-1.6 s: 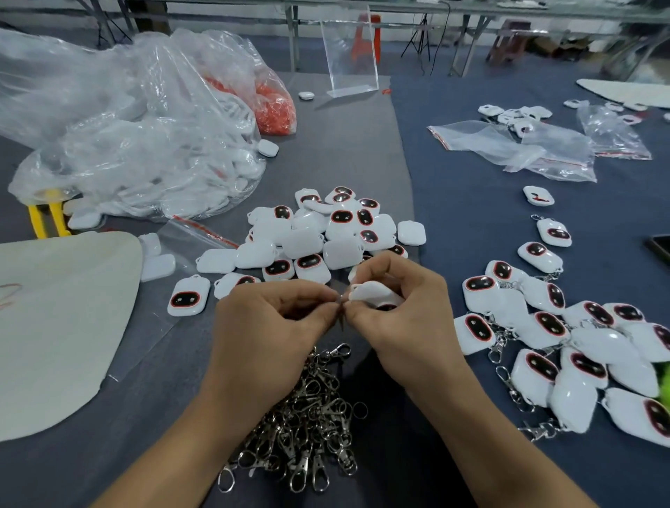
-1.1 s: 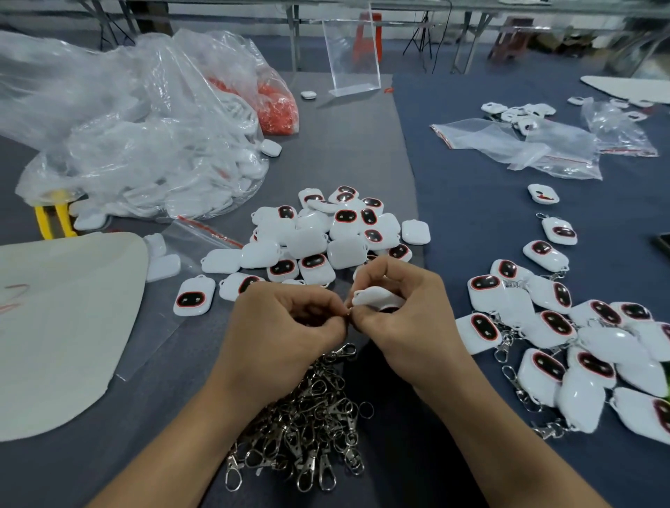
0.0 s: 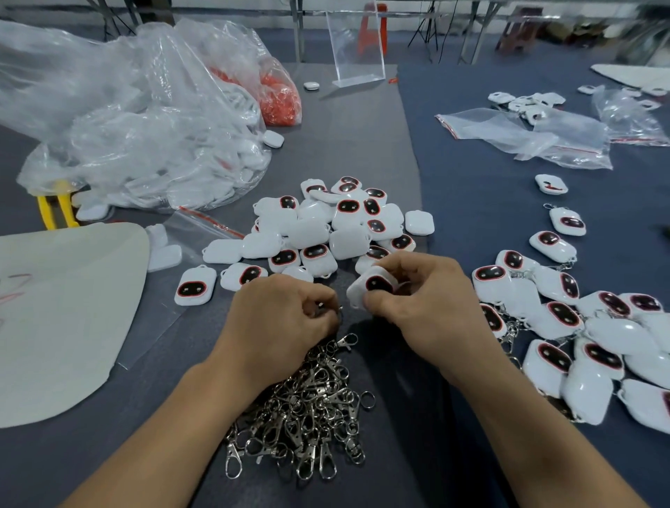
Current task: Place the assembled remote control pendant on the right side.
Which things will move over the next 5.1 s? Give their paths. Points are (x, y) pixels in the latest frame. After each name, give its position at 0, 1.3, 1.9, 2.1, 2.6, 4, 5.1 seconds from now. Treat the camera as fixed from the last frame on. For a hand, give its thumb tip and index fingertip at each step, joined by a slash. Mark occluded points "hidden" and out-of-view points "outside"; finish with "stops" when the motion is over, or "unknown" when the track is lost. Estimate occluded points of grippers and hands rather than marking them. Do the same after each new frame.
white remote pendant with red-black button: (372, 287) (361, 305) (367, 291) (375, 286) (373, 324) (376, 325) (375, 295)
metal swivel buckle with ring: (337, 309) (338, 317) (345, 313) (347, 305) (342, 312) (345, 298) (331, 300)
left hand: (339, 314)/(336, 316) (334, 317)/(336, 329) (348, 319)/(353, 306) (352, 323)/(356, 294) (342, 299)/(340, 297) (341, 299)/(348, 296) (329, 310)/(328, 309)
right hand: (360, 294)/(365, 276) (363, 298)/(354, 291) (368, 285)/(361, 274) (376, 286)/(376, 274) (340, 293)/(348, 307) (345, 296)/(342, 293) (354, 297)/(365, 275)

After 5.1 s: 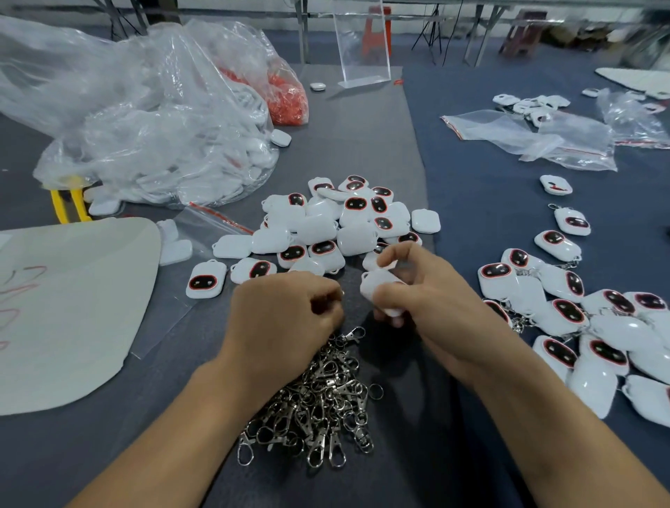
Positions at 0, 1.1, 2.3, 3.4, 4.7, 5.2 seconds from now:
white remote pendant with red-black button: (383, 290) (372, 295) (375, 280) (373, 270) (382, 267) (432, 277)
metal swivel buckle with ring: (340, 294) (346, 300) (347, 289) (349, 276) (349, 283) (434, 334)
left hand: (338, 305)/(337, 304) (353, 308)/(354, 304) (357, 293)/(356, 278) (357, 278)/(364, 290) (350, 290)/(353, 282) (359, 309)/(357, 309)
right hand: (363, 292)/(374, 270) (368, 293)/(359, 288) (372, 280)/(360, 264) (377, 264)/(374, 250) (388, 250)/(377, 243) (458, 277)/(435, 264)

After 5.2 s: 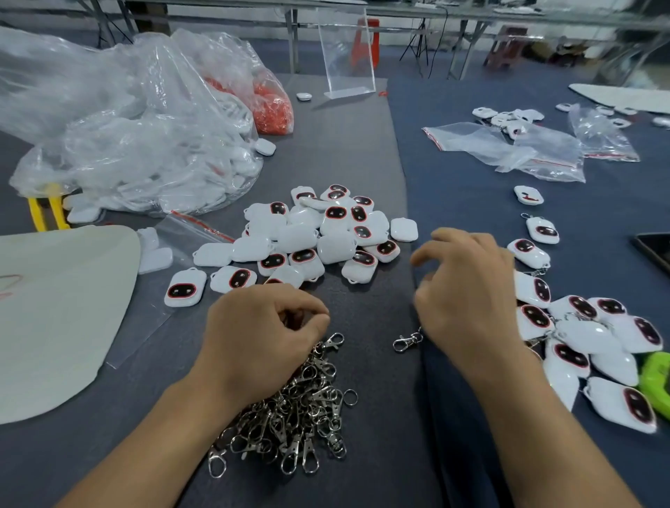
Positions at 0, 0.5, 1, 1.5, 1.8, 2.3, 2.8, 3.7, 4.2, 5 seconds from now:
white remote pendant with red-black button: (404, 285) (448, 293) stops
metal swivel buckle with ring: (407, 340) (481, 313) stops
white remote pendant with red-black button: (359, 267) (353, 289) (359, 290) (362, 286) (358, 290) (367, 288) (357, 307) (356, 297) (360, 294) (365, 292)
metal swivel buckle with ring: hidden hidden (310, 327) (328, 297) (328, 293) (317, 306) (317, 312) (318, 297) (322, 296) (328, 300)
left hand: (334, 317)/(332, 316) (341, 339)/(349, 327) (333, 326)/(340, 321) (321, 300)/(336, 287) (311, 297)/(338, 272) (303, 311)/(324, 279) (317, 316)/(327, 287) (314, 298)/(319, 301) (319, 304)/(329, 298) (331, 304)/(331, 292)
right hand: (432, 284)/(410, 271) (359, 292)/(335, 269) (347, 287)/(343, 278) (337, 283)/(342, 279) (325, 305)/(332, 282) (337, 303)/(332, 293) (320, 315)/(315, 316) (320, 299)/(318, 297) (331, 294)/(325, 286) (331, 300)/(329, 299)

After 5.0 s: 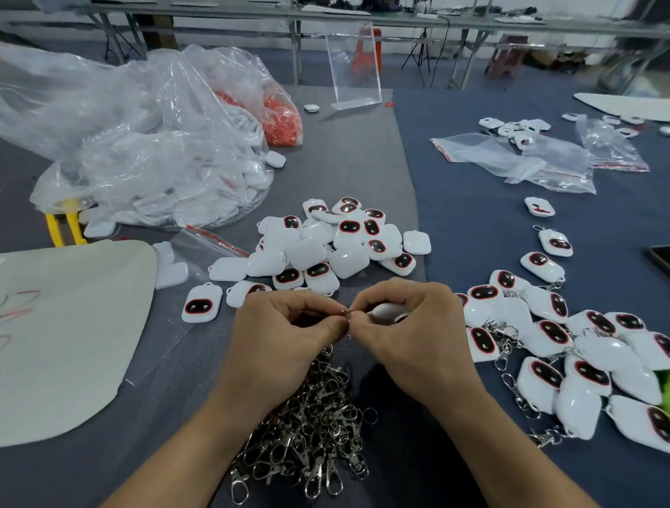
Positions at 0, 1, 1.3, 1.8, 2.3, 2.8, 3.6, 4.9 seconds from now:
metal swivel buckle with ring: (348, 317) (348, 318) (351, 326) (349, 330) (352, 336) (348, 327) stops
left hand: (350, 320)/(351, 310) (345, 324)/(350, 316) (350, 329)/(353, 321) (342, 332)/(350, 328) (346, 338)/(354, 335) (342, 331)/(351, 327) (341, 327)/(350, 322) (348, 338)/(348, 333)
right hand: (350, 317)/(349, 317) (352, 319)/(347, 317) (348, 328)/(346, 325) (350, 330)/(346, 327) (353, 335)/(344, 332) (350, 329)/(346, 330) (352, 316)/(347, 316) (360, 311)/(362, 295)

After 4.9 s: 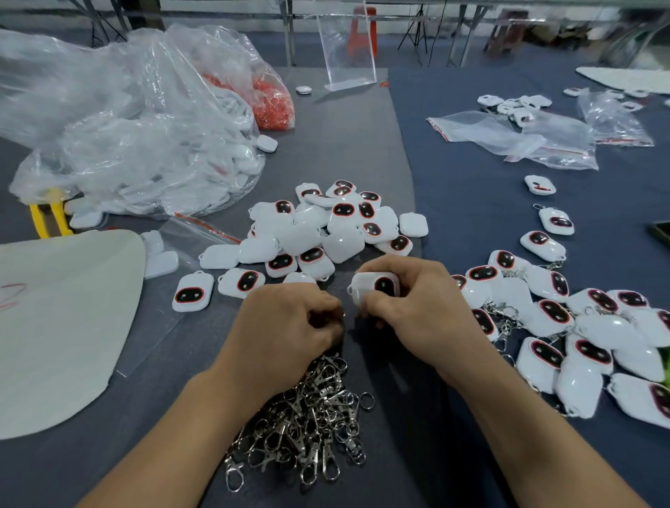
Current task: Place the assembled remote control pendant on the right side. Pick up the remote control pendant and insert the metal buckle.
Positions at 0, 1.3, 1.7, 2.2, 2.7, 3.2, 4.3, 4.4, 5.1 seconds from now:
white remote pendant with red-black button: (374, 288) (362, 306) (366, 296) (356, 292) (358, 281) (366, 278) (356, 284) (362, 284) (366, 284)
metal swivel buckle with ring: (341, 313) (337, 320) (337, 307) (327, 305) (323, 283) (333, 283) (330, 296) (340, 292) (335, 297)
left hand: (343, 323)/(343, 318) (338, 325)/(348, 317) (335, 314)/(346, 300) (334, 310)/(336, 304) (334, 295)/(338, 293) (345, 295)/(348, 284) (345, 302)/(343, 305) (352, 294)/(359, 294) (355, 299)/(366, 309)
right hand: (356, 295)/(357, 279) (355, 305)/(354, 294) (361, 293)/(360, 283) (352, 288)/(353, 277) (354, 279)/(356, 265) (365, 273)/(359, 259) (360, 277)/(345, 266) (364, 279)/(345, 269) (369, 276)/(349, 267)

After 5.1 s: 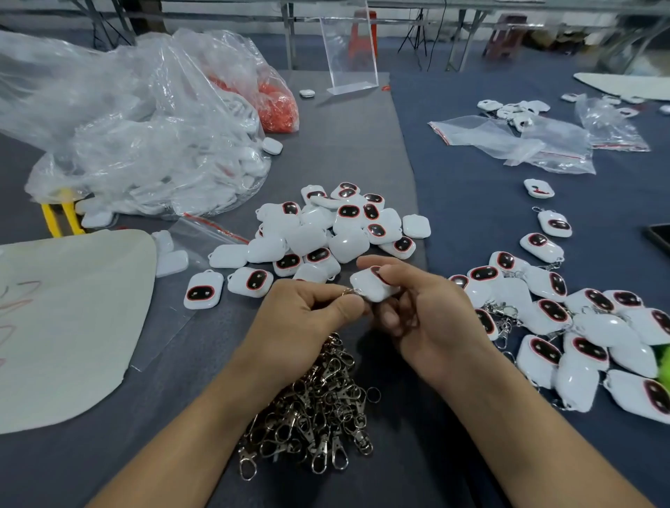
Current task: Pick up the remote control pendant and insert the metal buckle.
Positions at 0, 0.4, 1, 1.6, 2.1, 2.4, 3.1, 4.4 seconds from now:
white remote pendant with red-black button: (374, 283) (380, 280) (359, 289) (419, 283) (465, 278) stops
metal swivel buckle with ring: (348, 293) (365, 302) (397, 323) (425, 341) (469, 303) stops
white remote pendant with red-black button: (310, 274) (310, 274) (310, 274) (310, 274) (332, 298) (374, 261) (376, 281) (384, 278)
metal swivel buckle with ring: hidden hidden hidden hidden hidden (312, 313) (328, 291) (330, 291)
left hand: (362, 297)/(373, 307) (351, 296)/(363, 276) (346, 314)/(342, 317) (357, 334)/(342, 321) (338, 342)/(340, 340) (333, 296)/(324, 291) (325, 287)/(331, 288) (325, 277)/(331, 265)
right hand: (375, 276)/(356, 267) (380, 274)/(362, 261) (357, 278)/(347, 266) (450, 283)/(422, 247) (324, 301)/(312, 285) (382, 255)/(363, 254) (327, 300)/(331, 299) (341, 287)/(338, 283)

